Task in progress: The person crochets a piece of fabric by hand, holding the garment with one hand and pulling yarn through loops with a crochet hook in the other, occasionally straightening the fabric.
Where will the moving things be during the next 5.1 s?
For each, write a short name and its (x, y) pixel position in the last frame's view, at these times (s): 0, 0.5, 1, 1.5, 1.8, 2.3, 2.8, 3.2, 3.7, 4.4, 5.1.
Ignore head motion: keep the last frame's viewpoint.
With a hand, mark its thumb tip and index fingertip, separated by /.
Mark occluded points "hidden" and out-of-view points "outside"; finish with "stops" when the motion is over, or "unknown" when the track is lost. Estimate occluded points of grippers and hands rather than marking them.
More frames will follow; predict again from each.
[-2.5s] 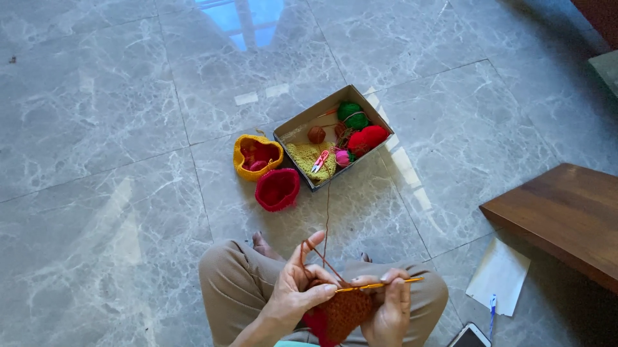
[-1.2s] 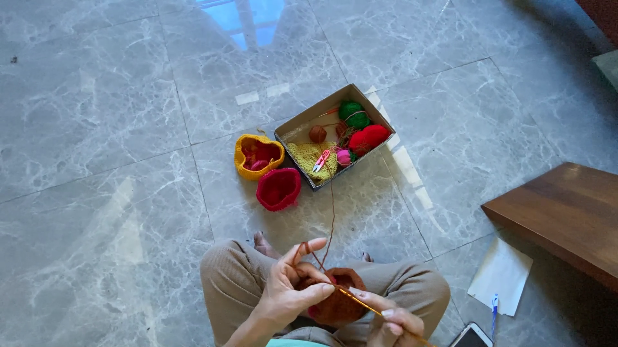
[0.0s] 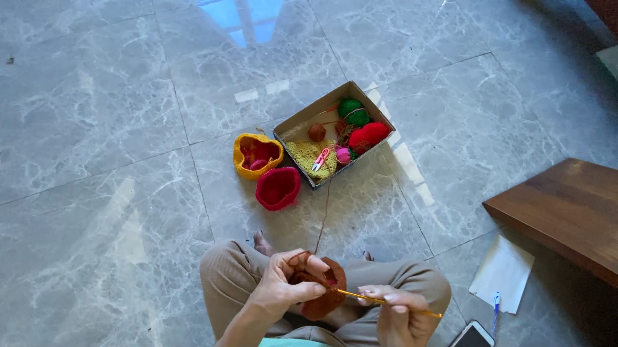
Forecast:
orange crochet hook: (388, 303) (362, 299) (365, 290) (388, 307) (386, 316) (375, 308) (394, 317) (394, 312) (380, 291) (386, 295) (373, 310)
brown and red crocheted piece: (323, 289) (344, 293) (343, 286) (325, 294) (322, 300) (341, 298) (334, 307) (327, 305) (345, 300) (343, 309) (336, 302)
left hand: (320, 291)/(322, 274) (345, 293)/(339, 247) (352, 283)/(346, 237) (325, 298)/(325, 271) (324, 301)/(335, 265) (350, 311)/(324, 226) (336, 309)/(325, 229) (328, 304)/(339, 240) (333, 298)/(328, 238) (328, 284)/(325, 242) (329, 295)/(327, 239)
right hand: (402, 307)/(392, 300) (356, 303)/(357, 294) (364, 299)/(364, 295) (405, 320)/(394, 308) (399, 332)/(393, 318) (380, 319)/(377, 309) (409, 330)/(398, 316) (419, 318)/(403, 309) (393, 295)/(383, 290) (409, 301)/(394, 293) (388, 326)/(379, 314)

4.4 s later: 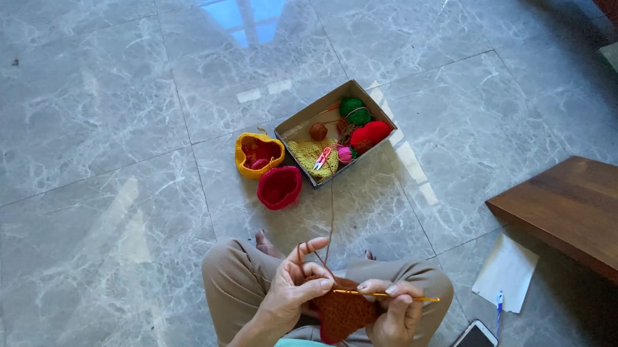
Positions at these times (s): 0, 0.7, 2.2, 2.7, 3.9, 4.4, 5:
orange crochet hook: (386, 295) (372, 310) (384, 312) (368, 300) (368, 291) (382, 297) (356, 307)
brown and red crocheted piece: (343, 308) (336, 302) (330, 295) (337, 280) (343, 299) (339, 308) (345, 289)
left hand: (327, 284)/(325, 241) (328, 294)/(327, 239) (330, 293)/(332, 242) (352, 305)/(341, 248) (330, 291)/(329, 241) (324, 285)/(327, 245) (330, 286)/(322, 243)
right hand: (409, 300)/(394, 292) (387, 326)/(378, 313) (399, 322)/(389, 308) (365, 302)/(367, 297) (378, 298)/(371, 290) (407, 303)/(390, 294) (343, 315)/(350, 307)

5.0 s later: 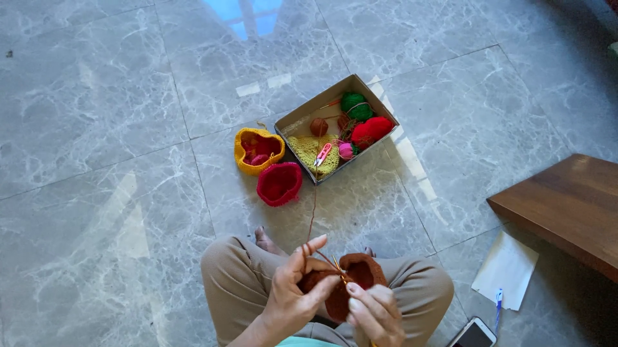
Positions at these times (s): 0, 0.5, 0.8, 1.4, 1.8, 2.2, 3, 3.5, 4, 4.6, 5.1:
orange crochet hook: (358, 305) (375, 314) (381, 294) (367, 301) (391, 298) (357, 296) (369, 284) (375, 288) (367, 304) (390, 303) (356, 297)
brown and red crocheted piece: (347, 286) (325, 285) (330, 283) (340, 292) (324, 291) (341, 284) (342, 300) (345, 297) (347, 292) (331, 295) (345, 287)
left hand: (332, 283)/(324, 240) (324, 290)/(327, 247) (329, 291)/(332, 248) (339, 299)/(333, 237) (327, 293)/(332, 248) (342, 296)/(326, 235) (337, 294)/(340, 246) (326, 292)/(333, 249) (325, 284)/(323, 241) (321, 284)/(328, 251) (342, 295)/(332, 238)
right hand: (344, 312)/(352, 304) (399, 340)/(390, 320) (404, 301)/(388, 293) (379, 320)/(373, 304) (417, 304)/(399, 295) (357, 312)/(357, 303) (392, 290)/(378, 284) (397, 297)/(382, 289) (379, 326)/(375, 312) (419, 315)/(406, 299) (353, 313)/(357, 305)

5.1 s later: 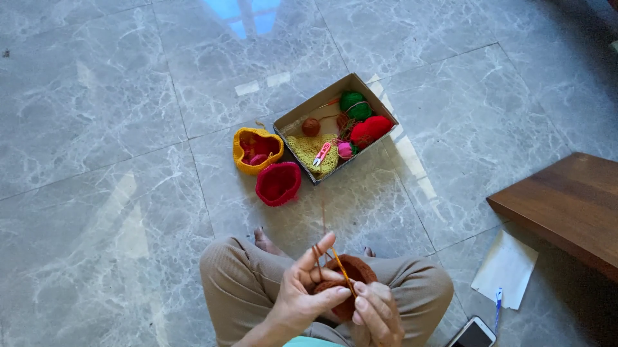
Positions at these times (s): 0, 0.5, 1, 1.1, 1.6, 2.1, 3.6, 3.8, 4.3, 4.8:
orange crochet hook: (356, 297) (394, 299) (362, 296) (369, 298) (384, 296) (368, 290) (391, 308) (370, 303) (382, 306) (366, 293)
brown and red crocheted piece: (345, 287) (322, 284) (343, 290) (342, 293) (325, 304) (350, 289) (337, 284) (337, 283) (331, 298) (334, 275)
left hand: (342, 295)/(331, 238) (323, 286)/(328, 248) (337, 296)/(334, 238) (335, 297)/(339, 243) (320, 302)/(338, 263) (328, 288)/(329, 242) (325, 289)/(328, 244) (342, 310)/(343, 248) (322, 293)/(325, 233) (344, 300)/(326, 236)
right hand: (353, 313)/(356, 305) (420, 310)/(403, 296) (370, 318)/(366, 304) (384, 319)/(375, 301) (414, 291)/(396, 291) (369, 297)/(371, 288) (422, 326)/(403, 308) (387, 323)/(376, 303) (408, 326)/(389, 307) (371, 308)/(370, 297)

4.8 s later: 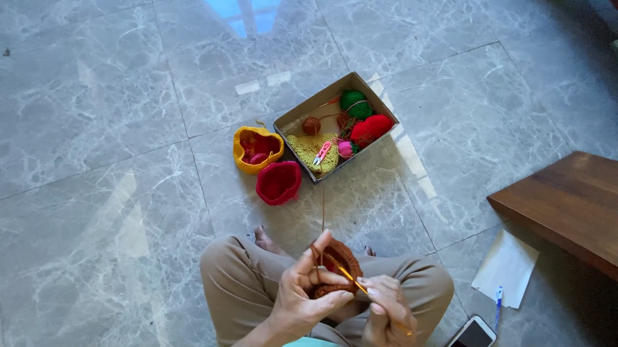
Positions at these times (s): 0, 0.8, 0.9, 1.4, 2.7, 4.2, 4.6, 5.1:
orange crochet hook: (367, 292) (373, 292) (369, 288) (372, 298) (393, 317) (385, 303) (379, 306) (367, 296)
brown and red crocheted piece: (335, 274) (334, 291) (340, 295) (347, 288) (335, 295) (331, 281) (337, 293) (335, 306)
left hand: (345, 299)/(327, 235) (336, 304)/(339, 242) (341, 304)/(343, 245) (326, 294)/(329, 242) (327, 300)/(334, 251) (337, 297)/(332, 236) (327, 304)/(340, 245) (335, 308)/(347, 255)
right hand: (372, 306)/(370, 296) (397, 296)/(380, 288) (395, 294)/(380, 287) (381, 314)/(378, 298) (424, 335)/(408, 313) (415, 316)/(397, 302) (398, 322)/(383, 308) (394, 289)/(377, 290)

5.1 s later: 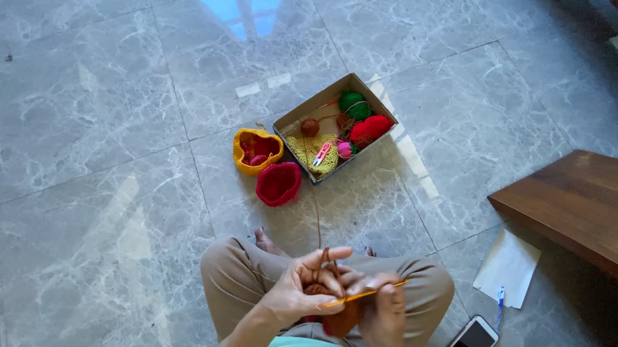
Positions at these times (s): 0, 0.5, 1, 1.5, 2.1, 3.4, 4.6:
orange crochet hook: (366, 294) (381, 293) (387, 297) (368, 307) (372, 297) (389, 304) (370, 297)
brown and red crocheted piece: (334, 305) (349, 294) (343, 306) (346, 291) (346, 298) (327, 295) (349, 288)
left hand: (334, 307)/(346, 254) (327, 289)/(331, 242) (326, 286)/(332, 240) (333, 298)/(333, 238) (344, 295)/(329, 236) (317, 305)/(339, 249) (330, 294)/(334, 248)
right hand: (393, 287)/(377, 288) (391, 298)/(385, 291) (415, 304)/(397, 294) (376, 270)/(361, 267) (376, 310)/(375, 298) (423, 313)/(401, 302) (381, 318)/(382, 302)

